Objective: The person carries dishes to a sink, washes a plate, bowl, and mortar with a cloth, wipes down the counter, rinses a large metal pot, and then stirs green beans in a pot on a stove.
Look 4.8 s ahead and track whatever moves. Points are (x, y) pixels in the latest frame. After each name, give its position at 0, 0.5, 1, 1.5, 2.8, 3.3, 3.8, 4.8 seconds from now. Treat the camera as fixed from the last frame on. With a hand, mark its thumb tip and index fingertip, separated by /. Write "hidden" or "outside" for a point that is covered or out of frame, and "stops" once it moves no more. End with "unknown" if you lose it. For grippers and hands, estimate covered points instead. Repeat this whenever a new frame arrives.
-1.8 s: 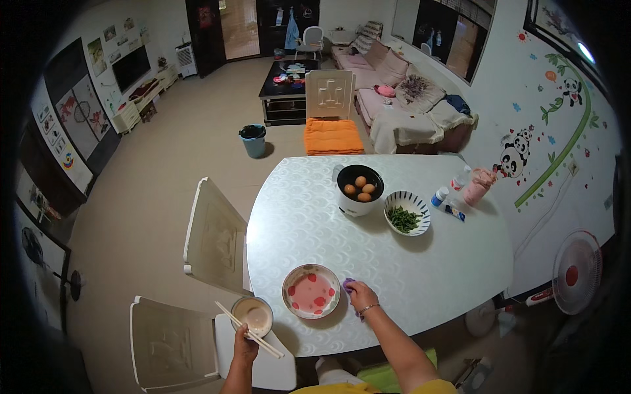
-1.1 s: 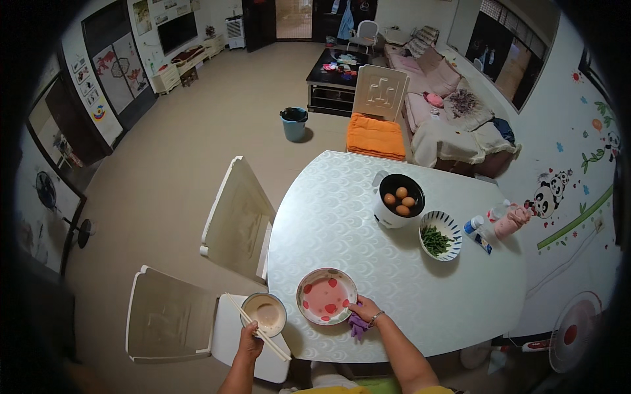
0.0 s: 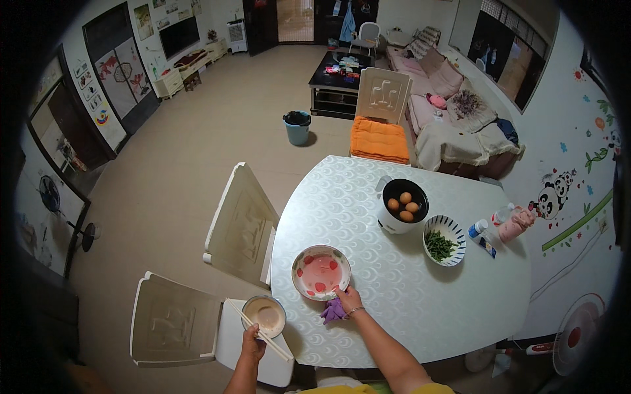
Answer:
strawberry-patterned plate: (321, 273) (321, 267) (306, 304) (218, 384) (99, 269) (105, 209) (97, 178) (84, 151)
small white bowl: (264, 316) (261, 322) (229, 359) outside (77, 319) (72, 229) (68, 225) (68, 162)
pair of pale chopsticks: (263, 335) (263, 342) (226, 371) outside (80, 327) (73, 238) (68, 228) (68, 164)
purple cloth: (334, 310) (332, 305) (327, 339) outside (108, 283) (111, 220) (100, 181) (89, 148)
left hand: (256, 325)/(260, 322) (253, 330)/(258, 328) (220, 369)/(225, 360) outside (75, 324)/(79, 322) (68, 235)/(75, 234) (67, 230)/(68, 230) (69, 164)/(67, 165)
right hand: (335, 289)/(335, 288) (334, 284)/(337, 280) (327, 320)/(327, 316) (238, 392)/(241, 392) (101, 268)/(106, 270) (107, 208)/(112, 210) (99, 173)/(101, 175) (86, 145)/(89, 146)

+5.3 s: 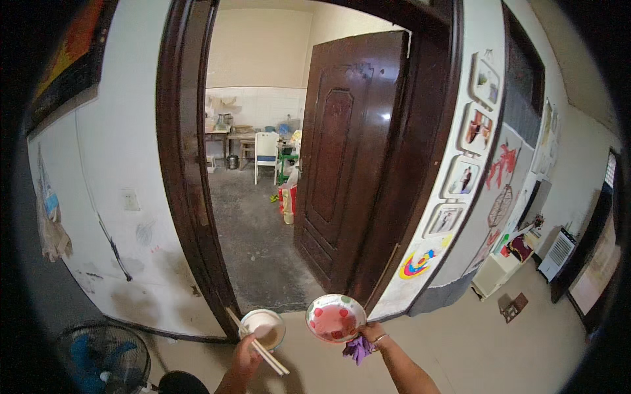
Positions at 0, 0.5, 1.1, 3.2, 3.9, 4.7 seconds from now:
strawberry-patterned plate: (335, 318) (304, 256) (259, 204) (115, 185) (86, 200) (75, 217)
small white bowl: (262, 330) (259, 260) (231, 211) (115, 185) (87, 204) (85, 237)
pair of pale chopsticks: (257, 343) (255, 272) (230, 220) (119, 188) (91, 207) (90, 237)
purple cloth: (358, 349) (328, 273) (277, 213) (125, 181) (95, 194) (80, 207)
left hand: (252, 342)/(255, 333) (252, 265)/(255, 267) (228, 215)/(229, 218) (117, 187)/(117, 191) (89, 205)/(90, 211) (87, 236)/(90, 243)
right hand: (357, 328)/(360, 329) (320, 257)/(324, 261) (273, 204)/(273, 206) (119, 180)/(120, 182) (89, 195)/(89, 197) (76, 210)/(76, 213)

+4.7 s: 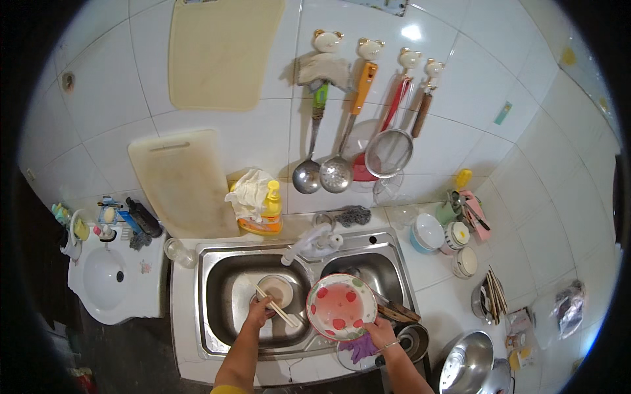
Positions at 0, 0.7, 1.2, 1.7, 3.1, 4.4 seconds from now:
strawberry-patterned plate: (341, 307) (345, 304) (337, 308) (339, 299) (334, 279) (328, 305)
small white bowl: (275, 292) (282, 280) stops
pair of pale chopsticks: (276, 306) (261, 253) (261, 270) (254, 271) (173, 281) (236, 239)
purple cloth: (359, 347) (360, 343) (356, 345) (358, 335) (362, 315) hidden
left hand: (271, 297)/(266, 295) (288, 289)/(277, 286) (279, 285)/(274, 288) (301, 307)/(297, 314) (285, 312)/(283, 316) (286, 248)/(296, 254)
right hand: (362, 324)/(360, 321) (364, 320)/(363, 319) (358, 323)/(358, 322) (359, 312)/(361, 311) (349, 287)/(362, 280) (354, 312)/(359, 305)

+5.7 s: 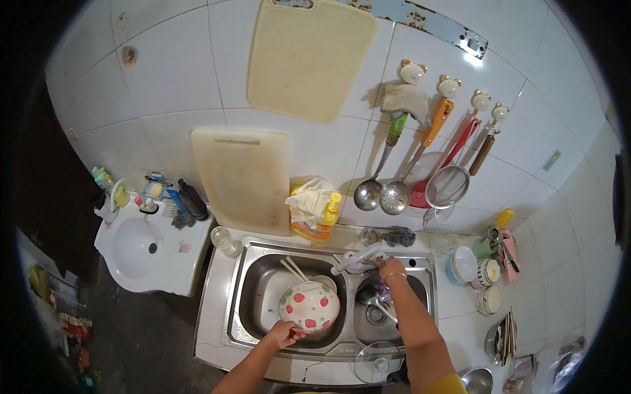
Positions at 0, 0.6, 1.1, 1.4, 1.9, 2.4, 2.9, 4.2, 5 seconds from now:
strawberry-patterned plate: (309, 307) (315, 297) (314, 290) (322, 287) (315, 293) (310, 298) (270, 291) (279, 284) (279, 284)
purple cloth: (383, 293) (383, 283) (384, 286) (384, 285) (384, 284) (382, 283) (379, 284) (361, 309) (326, 361)
left hand: (296, 323)/(300, 327) (303, 315)/(307, 321) (293, 298)/(290, 283) (298, 295)/(294, 280) (305, 307)/(307, 311) (295, 315)/(298, 317) (264, 307)/(266, 307) (307, 311)/(301, 305) (324, 352)/(332, 346)
right hand: (380, 261)/(389, 261) (376, 264)/(382, 254) (376, 263)/(383, 255) (376, 263)/(383, 255) (376, 264)/(384, 256) (372, 257)/(384, 260) (377, 264)/(385, 267) (362, 306)/(365, 291) (343, 371)/(342, 361)

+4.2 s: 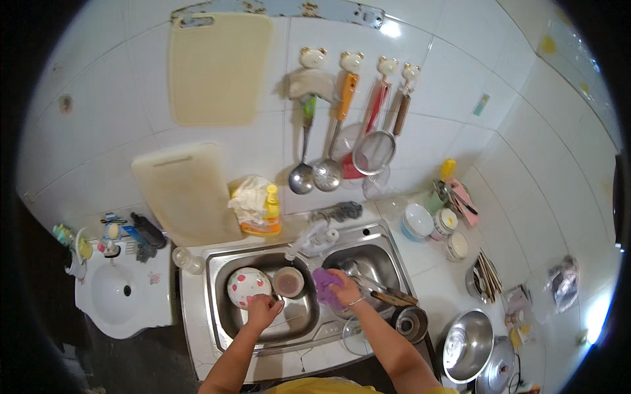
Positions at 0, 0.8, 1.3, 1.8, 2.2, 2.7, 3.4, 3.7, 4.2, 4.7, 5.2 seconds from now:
purple cloth: (328, 288) (315, 346) (306, 351) (293, 359) (294, 360) (294, 359) (326, 349) (333, 350) stops
clear glass lid: (360, 336) (360, 336) (360, 336) (364, 333) (359, 332) (348, 337) (468, 347) (464, 339) (469, 331) (464, 336) (477, 352)
left hand: (280, 304)/(273, 301) (309, 337)/(314, 330) (311, 359)/(306, 343) (299, 379)/(301, 363) (295, 380)/(300, 365) (295, 378)/(300, 364) (325, 364)/(332, 351) (335, 364)/(338, 351) (332, 358)/(337, 348) (330, 362)/(335, 350) (335, 359)/(337, 347)
right hand: (328, 285)/(326, 270) (336, 351)/(332, 343) (345, 367)/(340, 361) (364, 340)/(369, 330) (361, 336)/(364, 327) (353, 340)/(362, 329) (468, 345)/(475, 340) (465, 343)/(470, 339) (469, 334)/(474, 330) (463, 340)/(469, 336) (475, 358)/(482, 354)

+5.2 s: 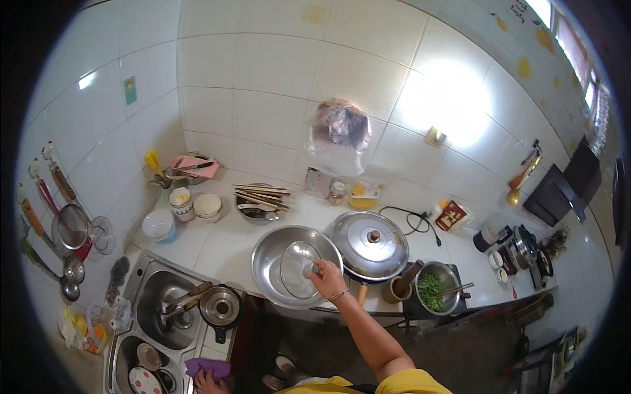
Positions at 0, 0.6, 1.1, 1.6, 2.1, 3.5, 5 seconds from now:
purple cloth: (209, 371) (206, 366) (204, 363) (204, 367) (210, 370) (211, 382) outside
clear glass lid: (302, 269) (385, 235) (387, 245) (384, 245) (392, 244) (386, 246) hidden
wooden mortar with pestle: (399, 288) (399, 288) (399, 288) (399, 288) (399, 288) (378, 284) (155, 336)
left hand: (221, 378)/(210, 369) (218, 377)/(207, 368) (216, 373)/(205, 368) (218, 373)/(205, 366) (219, 373)/(208, 367) (207, 382)/(198, 375) (176, 372)/(179, 375)
right hand: (309, 274)/(315, 262) (392, 233)/(396, 231) (394, 243)/(395, 240) (390, 245)/(393, 242) (398, 243)/(401, 243) (384, 291)/(379, 293) (161, 336)/(163, 338)

